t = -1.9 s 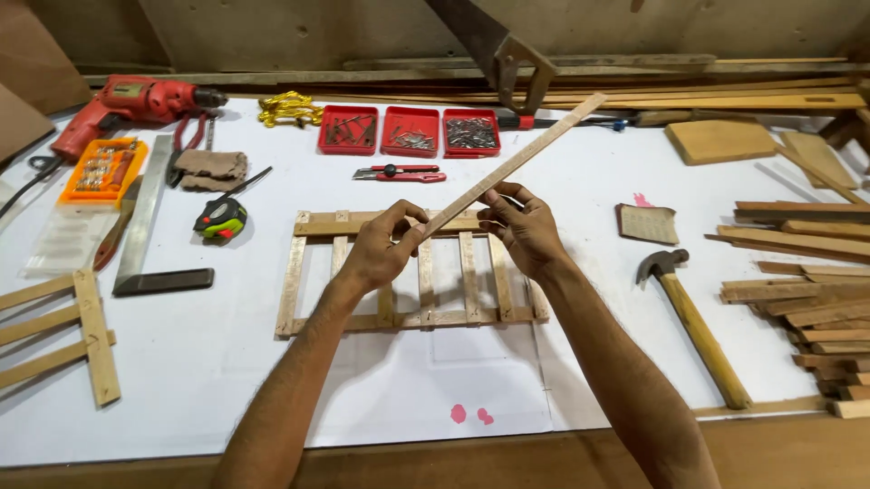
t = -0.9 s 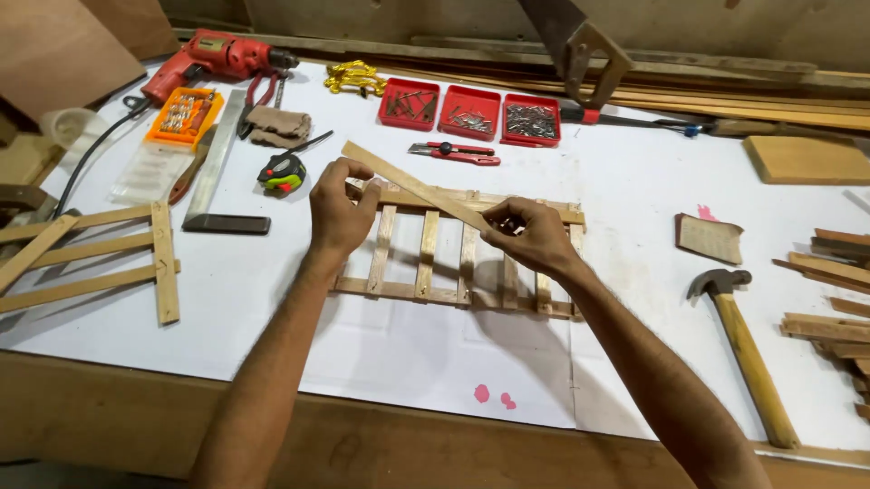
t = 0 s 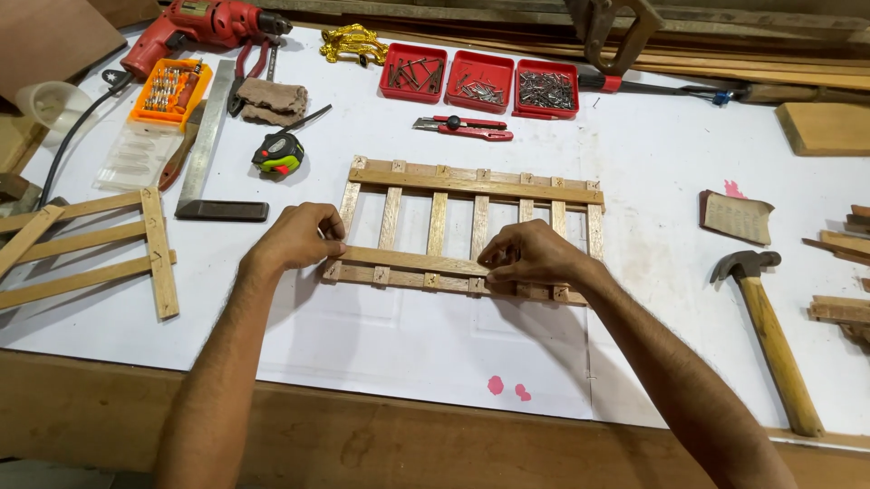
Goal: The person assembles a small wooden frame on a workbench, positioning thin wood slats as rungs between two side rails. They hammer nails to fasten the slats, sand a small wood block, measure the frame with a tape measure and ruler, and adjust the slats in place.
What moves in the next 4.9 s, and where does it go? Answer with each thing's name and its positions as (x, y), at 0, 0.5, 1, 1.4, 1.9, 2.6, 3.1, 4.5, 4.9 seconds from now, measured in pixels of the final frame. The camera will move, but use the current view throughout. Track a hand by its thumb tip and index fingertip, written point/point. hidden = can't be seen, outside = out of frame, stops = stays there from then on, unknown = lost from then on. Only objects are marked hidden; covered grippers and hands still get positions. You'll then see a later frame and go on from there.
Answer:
thin wooden slat: (455, 266) (471, 250) stops
thin wooden slat: (476, 187) (468, 190) (467, 191) (468, 183) (472, 180) (476, 171) stops
folded sandpaper: (735, 217) (735, 217) (735, 217) (735, 217) (735, 217) (735, 217) (735, 217) (735, 217) (765, 226)
left hand: (344, 251)/(337, 241) (442, 199)/(437, 183) (493, 195)/(488, 184) (495, 189)/(491, 179) (501, 199)/(495, 176) (505, 189)/(500, 170) (495, 210)/(494, 185) (674, 248)/(670, 223) (728, 249)/(738, 221)
right hand: (492, 281)/(486, 263) (561, 209)/(566, 201) (588, 208)/(594, 195) (588, 204)/(593, 190) (579, 214)/(595, 188) (580, 198)/(594, 175) (595, 215)/(609, 192) (741, 288)/(743, 259) (780, 278)/(795, 258)

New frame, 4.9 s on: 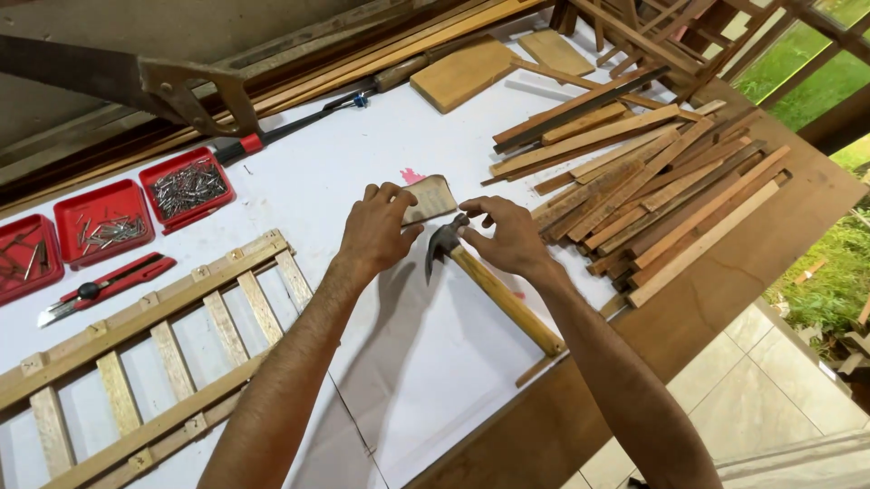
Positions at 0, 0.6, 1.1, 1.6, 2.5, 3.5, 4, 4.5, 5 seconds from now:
folded sandpaper: (427, 198) (407, 224) (390, 205) (333, 251) (144, 351) (165, 367) (167, 382) (159, 366) (172, 380)
left hand: (418, 232)/(410, 204) (383, 205)/(381, 211) (379, 246)/(373, 211) (298, 240)/(299, 235) (159, 387)/(112, 346) (161, 401)/(160, 371) (178, 413)/(169, 401) (163, 396)/(158, 382) (176, 409)/(171, 401)
right hand: (460, 234)/(461, 209) (430, 217)/(430, 201) (411, 217)/(397, 205) (335, 234)/(337, 224) (204, 335)/(157, 330) (221, 385)/(178, 353) (206, 404)/(175, 379) (242, 367)/(175, 357) (213, 405)/(181, 384)

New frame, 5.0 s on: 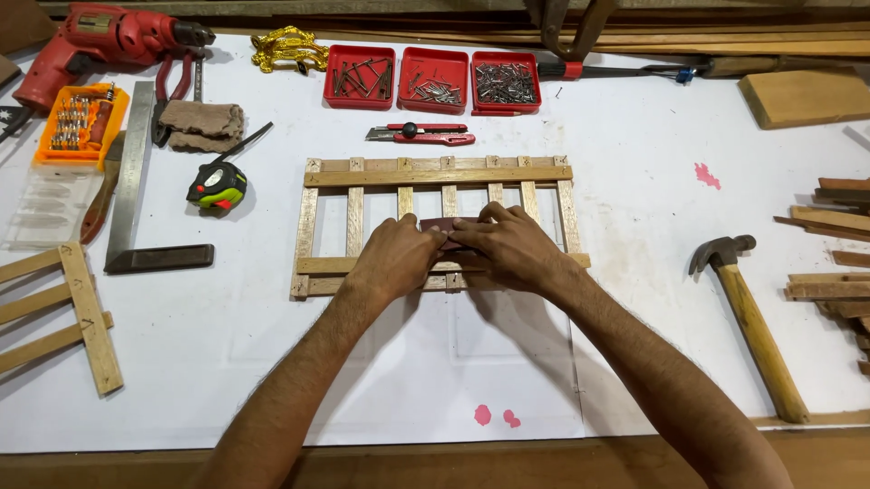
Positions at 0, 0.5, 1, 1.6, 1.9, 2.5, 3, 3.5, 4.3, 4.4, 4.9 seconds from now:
folded sandpaper: (444, 231) (440, 212) (444, 228) (509, 198) (627, 205) (675, 207) (670, 212) stops
black and green tape measure: (217, 186) (217, 186) (217, 186) (217, 186) (217, 186) (217, 186) (217, 186) (217, 186) (217, 186) (217, 186) (208, 162)
left hand: (436, 255)/(429, 246) (429, 234)/(430, 222) (435, 250)/(434, 237) (495, 199)/(487, 193) (631, 198)/(624, 191) (688, 190)/(681, 179) (667, 201)/(678, 171) (440, 225)/(434, 182) (216, 213)/(154, 171) (227, 211)/(174, 176) (219, 193)/(165, 147)
right hand: (463, 270)/(450, 238) (491, 245)/(449, 213) (470, 252)/(452, 232) (534, 207)/(527, 197) (667, 211)/(669, 193) (728, 208)/(736, 197) (708, 196)/(732, 169) (494, 220)/(493, 186) (222, 198)/(222, 141) (218, 199)/(219, 144) (201, 195)/(205, 124)

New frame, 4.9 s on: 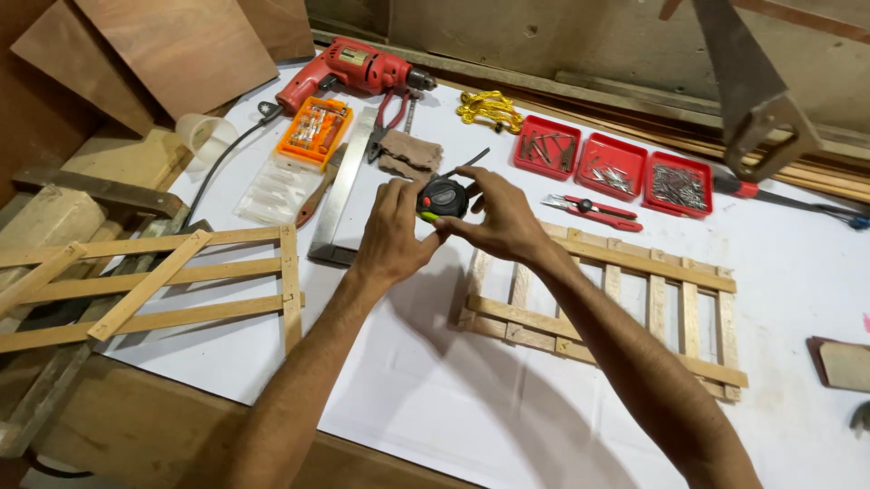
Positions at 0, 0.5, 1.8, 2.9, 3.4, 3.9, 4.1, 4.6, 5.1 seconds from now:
black and green tape measure: (442, 200) (594, 248) (623, 255) (728, 303) (721, 307) (722, 303) (757, 305) (798, 319) (788, 319)
left hand: (446, 230)/(425, 182) (598, 270)/(581, 226) (504, 220)/(488, 223) (604, 253)/(583, 248) (603, 251)/(581, 247) (601, 249)/(581, 244) (611, 248)/(589, 244) (659, 264)/(635, 259) (653, 262)/(628, 257)
right hand: (439, 229)/(458, 170) (574, 305)/(566, 210) (603, 264)/(600, 247) (705, 311)/(706, 285) (694, 312)/(702, 286) (698, 310)/(702, 285) (732, 315)/(730, 291) (771, 316)/(779, 297) (763, 319)/(777, 294)

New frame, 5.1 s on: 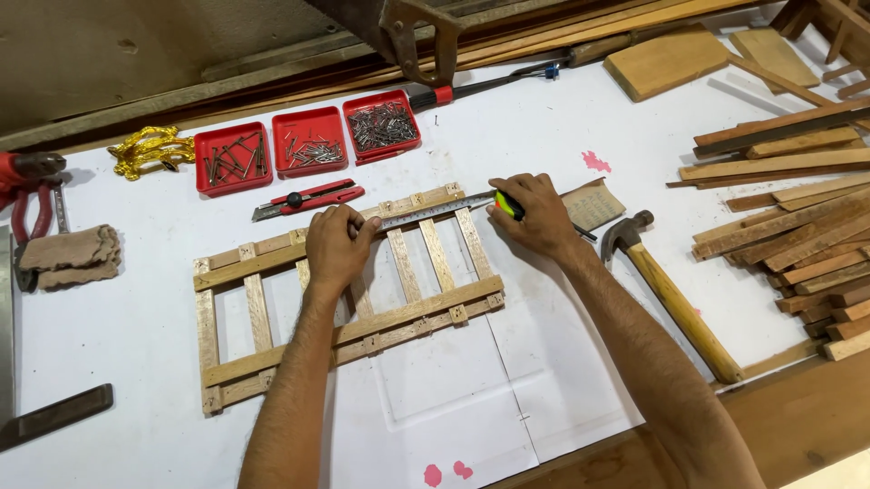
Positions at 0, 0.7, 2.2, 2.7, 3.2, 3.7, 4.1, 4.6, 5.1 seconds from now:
black and green tape measure: (511, 202) (473, 240) (67, 327) (81, 343) stops
left hand: (379, 221)/(359, 230) (313, 268)/(303, 272) (46, 356)/(28, 340) (33, 337)/outside (232, 305)/(208, 282) (330, 282)/(313, 259) (339, 279)/(323, 254) (337, 280)/(322, 257) (382, 256)/(369, 232)
right hand: (492, 215)/(493, 186) (453, 258)/(441, 224) (74, 364)/(48, 302) (92, 303)/(94, 260) (323, 288)/(321, 257) (453, 241)/(454, 222) (458, 253)/(470, 217) (458, 258)/(469, 220) (479, 257)/(489, 224)

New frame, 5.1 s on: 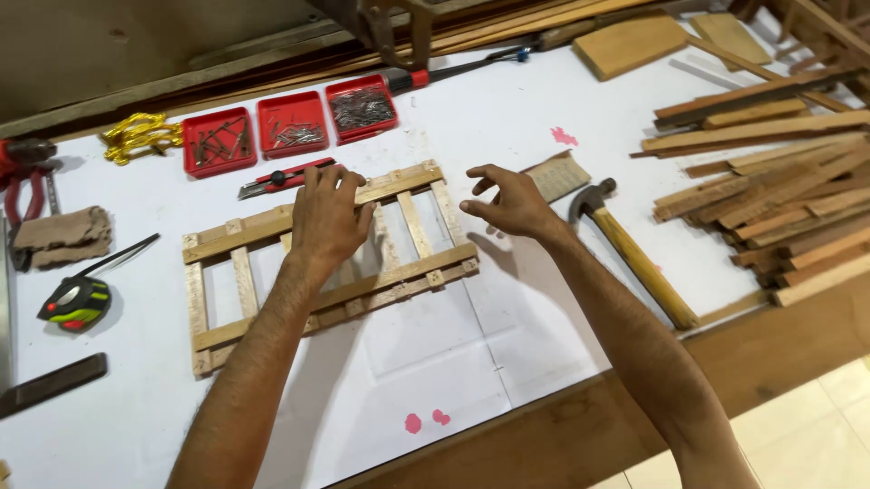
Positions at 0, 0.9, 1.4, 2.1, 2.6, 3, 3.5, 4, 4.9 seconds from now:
claw hammer with wooden handle: (632, 250) (616, 257) (617, 233) (444, 181) (396, 130) (374, 119) (358, 114) (355, 115) (454, 115)
left hand: (372, 207)/(360, 184) (577, 222)/(569, 195) (562, 185)/(557, 170) (369, 206)/(362, 211) (325, 194)/(316, 187) (344, 187)/(340, 168) (348, 189)/(342, 173) (349, 189)/(340, 167) (393, 198)/(391, 182)
right hand: (464, 206)/(474, 178) (601, 266)/(611, 231) (630, 266)/(634, 211) (407, 216)/(395, 191) (369, 152)/(376, 157) (354, 133)/(364, 142) (338, 124)/(351, 129) (322, 98)/(338, 120) (425, 88)/(436, 122)

